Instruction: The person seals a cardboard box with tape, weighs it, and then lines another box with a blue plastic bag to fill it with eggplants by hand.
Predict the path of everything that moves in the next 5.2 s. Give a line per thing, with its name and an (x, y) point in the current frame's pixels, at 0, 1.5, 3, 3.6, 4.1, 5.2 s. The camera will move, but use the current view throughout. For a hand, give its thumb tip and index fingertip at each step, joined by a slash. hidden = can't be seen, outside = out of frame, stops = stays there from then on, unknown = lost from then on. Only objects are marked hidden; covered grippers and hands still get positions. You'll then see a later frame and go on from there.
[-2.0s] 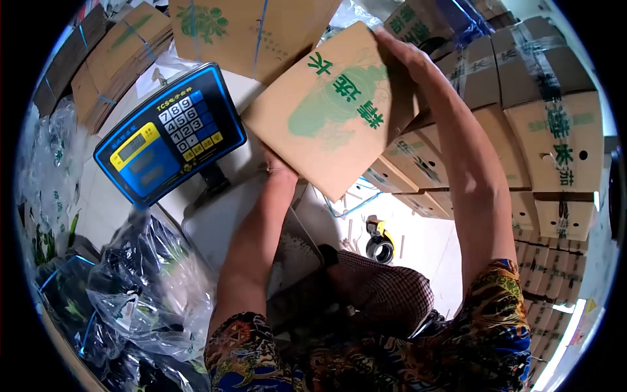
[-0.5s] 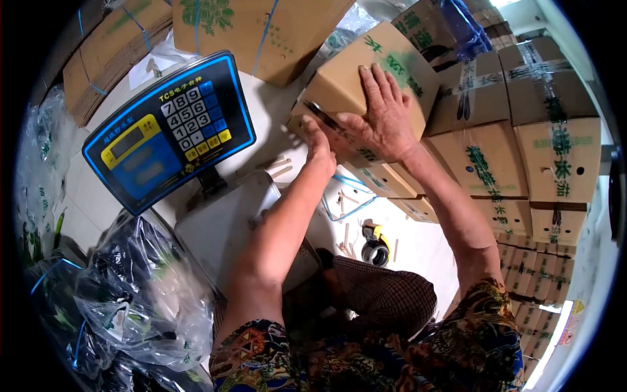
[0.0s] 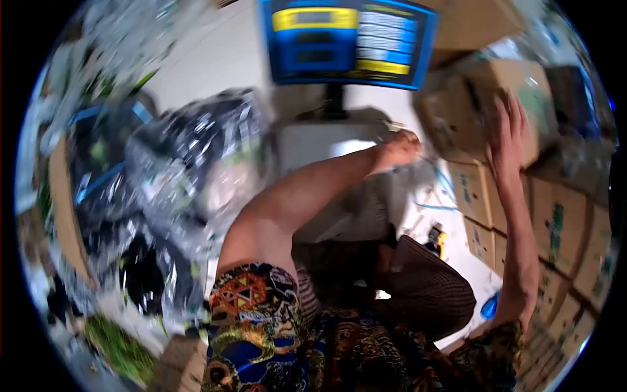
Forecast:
clear plastic bag of eggplants: (201, 167) (200, 174) (182, 225) (186, 214) (209, 182) (215, 181)
left hand: (422, 150)/(418, 150) (209, 225)/(212, 213) (149, 264)/(151, 258) (155, 184)/(154, 174) (172, 136)/(165, 128) (188, 135)/(190, 137)
right hand: (495, 124)/(498, 98) (372, 184)/(375, 175) (213, 210)/(208, 191) (209, 229)/(209, 202) (232, 142)/(239, 112) (241, 124)/(240, 126)

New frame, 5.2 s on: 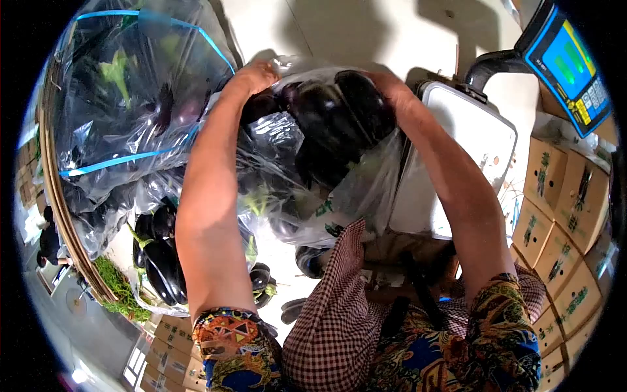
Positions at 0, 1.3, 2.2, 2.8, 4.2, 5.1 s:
clear plastic bag of eggplants: (313, 147) (298, 151) (294, 179) (297, 204) stops
foldable cardboard box marked 5+: (54, 176) (54, 176) (54, 176) (54, 176) (65, 199) (60, 149)
left hand: (279, 68)/(276, 69) (346, 210)/(359, 187) (308, 283)/(310, 279) (196, 331)/(176, 325) (122, 333)/(123, 321) outside
right hand: (359, 78)/(354, 79) (369, 114)/(383, 101) (383, 164)/(359, 166) (367, 187)/(373, 186) (464, 212)/(472, 211) unknown

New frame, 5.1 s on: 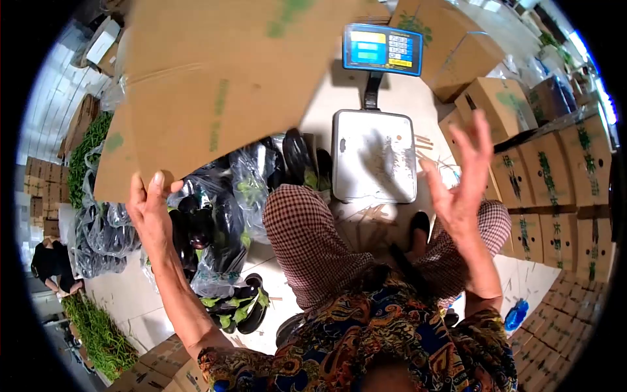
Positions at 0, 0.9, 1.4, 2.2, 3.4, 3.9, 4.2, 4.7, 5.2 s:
foldable cardboard box marked 5+: (216, 83) (403, 161) (409, 134) (403, 144) (401, 143) (393, 148) (391, 148) (386, 152) (351, 138)
left hand: (157, 173)/(157, 158) (368, 58)/(355, 53) (371, 76)/(378, 52) (390, 128)/(390, 84) (367, 84)/(350, 65) (357, 90)/(358, 90) (350, 77)/(356, 80) (374, 86)/(367, 79) (359, 78)/(353, 77)
right hand: (427, 158)/(454, 124) (439, 166)/(433, 157) (484, 126)/(496, 121) (452, 124)/(467, 104) (421, 127)/(418, 111) (427, 145)/(436, 124) (414, 157)/(424, 120) (459, 143)/(452, 127) (463, 251)/(470, 249)

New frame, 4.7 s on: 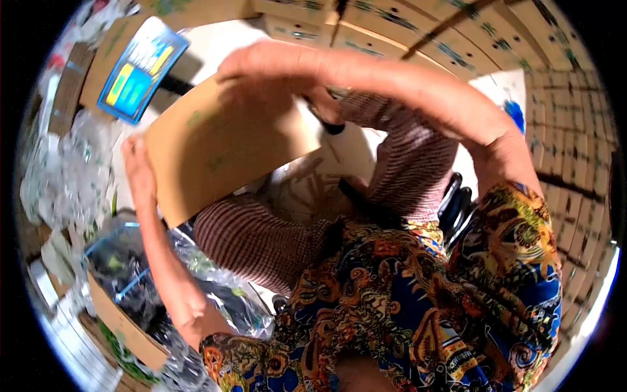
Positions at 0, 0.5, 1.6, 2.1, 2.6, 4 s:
foldable cardboard box marked 5+: (227, 142) (214, 144) (214, 137) (207, 159) (166, 199) (178, 191)
yellow tape dispenser: hidden (397, 122) (295, 6) (153, 138) (149, 149) (140, 169)
left hand: (139, 141)/(137, 136) (129, 150)/(131, 147) (136, 145)/(136, 139) (131, 150)/(135, 143) (108, 178)/(134, 162) (128, 180)/(137, 175)
right hand: (228, 96)/(218, 78) (404, 125)/(410, 114) (304, 18)/outside (173, 158)/(165, 112) (169, 173)/(157, 123) (164, 194)/(146, 140)

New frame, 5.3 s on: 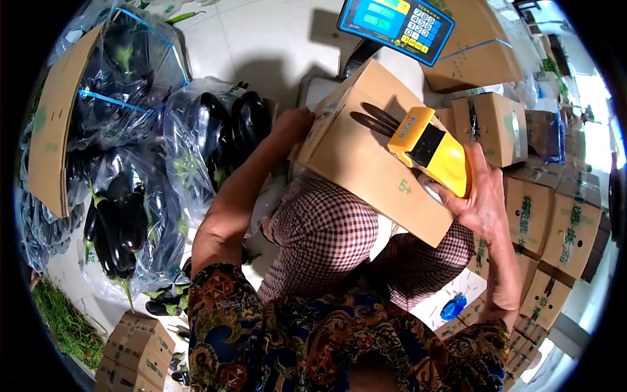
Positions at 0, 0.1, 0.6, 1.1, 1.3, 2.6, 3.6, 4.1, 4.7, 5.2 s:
foldable cardboard box marked 5+: (377, 155) (377, 154) (380, 156) (385, 158) (392, 154) (398, 160) (425, 174) (371, 149) (425, 175) (392, 165)
yellow tape dispenser: (429, 155) (429, 154) (428, 150) (439, 156) (474, 197) (424, 200) (413, 244) stops
left hand: (310, 121)/(311, 119) (314, 108)/(316, 100) (351, 71)/(350, 74) (368, 86)/(376, 65) (375, 80)/(372, 59) (394, 85)/(384, 57) (409, 91)/(393, 61) (389, 68)/(360, 43) (331, 63)/(313, 64) (384, 123)/(372, 79)
right hand: (440, 184)/(459, 150) (439, 184)/(458, 151) (436, 183)/(455, 145) (457, 193)/(473, 170) (482, 222)/(494, 206) (441, 221)/(446, 206) (459, 166)/(465, 151) (392, 163)/(393, 155) (506, 186)/(499, 171) (389, 238)/(389, 222)

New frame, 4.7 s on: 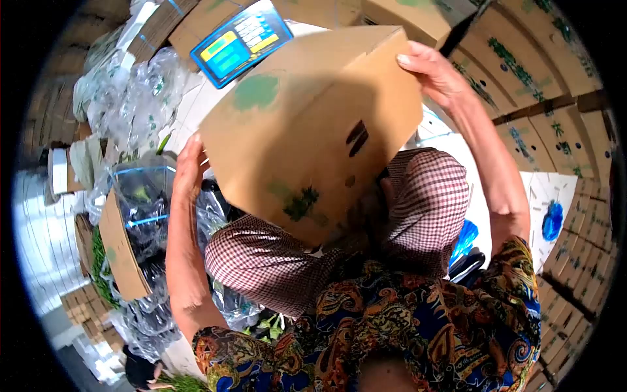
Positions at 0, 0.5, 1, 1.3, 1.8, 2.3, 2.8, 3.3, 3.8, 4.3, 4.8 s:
foldable cardboard box marked 5+: (309, 132) (305, 143) (306, 156) (312, 156) (353, 158) stops
blue plastic bag: (464, 240) (464, 240) (464, 240) (464, 240) (464, 240) (450, 250) (449, 255) (456, 252) (476, 242) (489, 197) (391, 110)
left hand: (195, 133)/(207, 133) (259, 127)/(236, 107) (239, 153)/(245, 142) (255, 149)/(265, 145) (264, 179)/(264, 182) (222, 170)/(225, 166) (217, 163)/(220, 158) (342, 170)/(343, 158) (464, 234)/(471, 212) (434, 207)/(438, 194) (279, 122)/(280, 119)
right hand: (397, 58)/(384, 52) (314, 206)/(301, 193) (351, 97)/(355, 108) (327, 114)/(331, 95) (445, 145)/(448, 130) (446, 256)/(463, 252) (465, 265)/(464, 265) (482, 250)/(480, 250) (501, 228)/(494, 219) (566, 169)/(563, 119) (529, 45)/outside

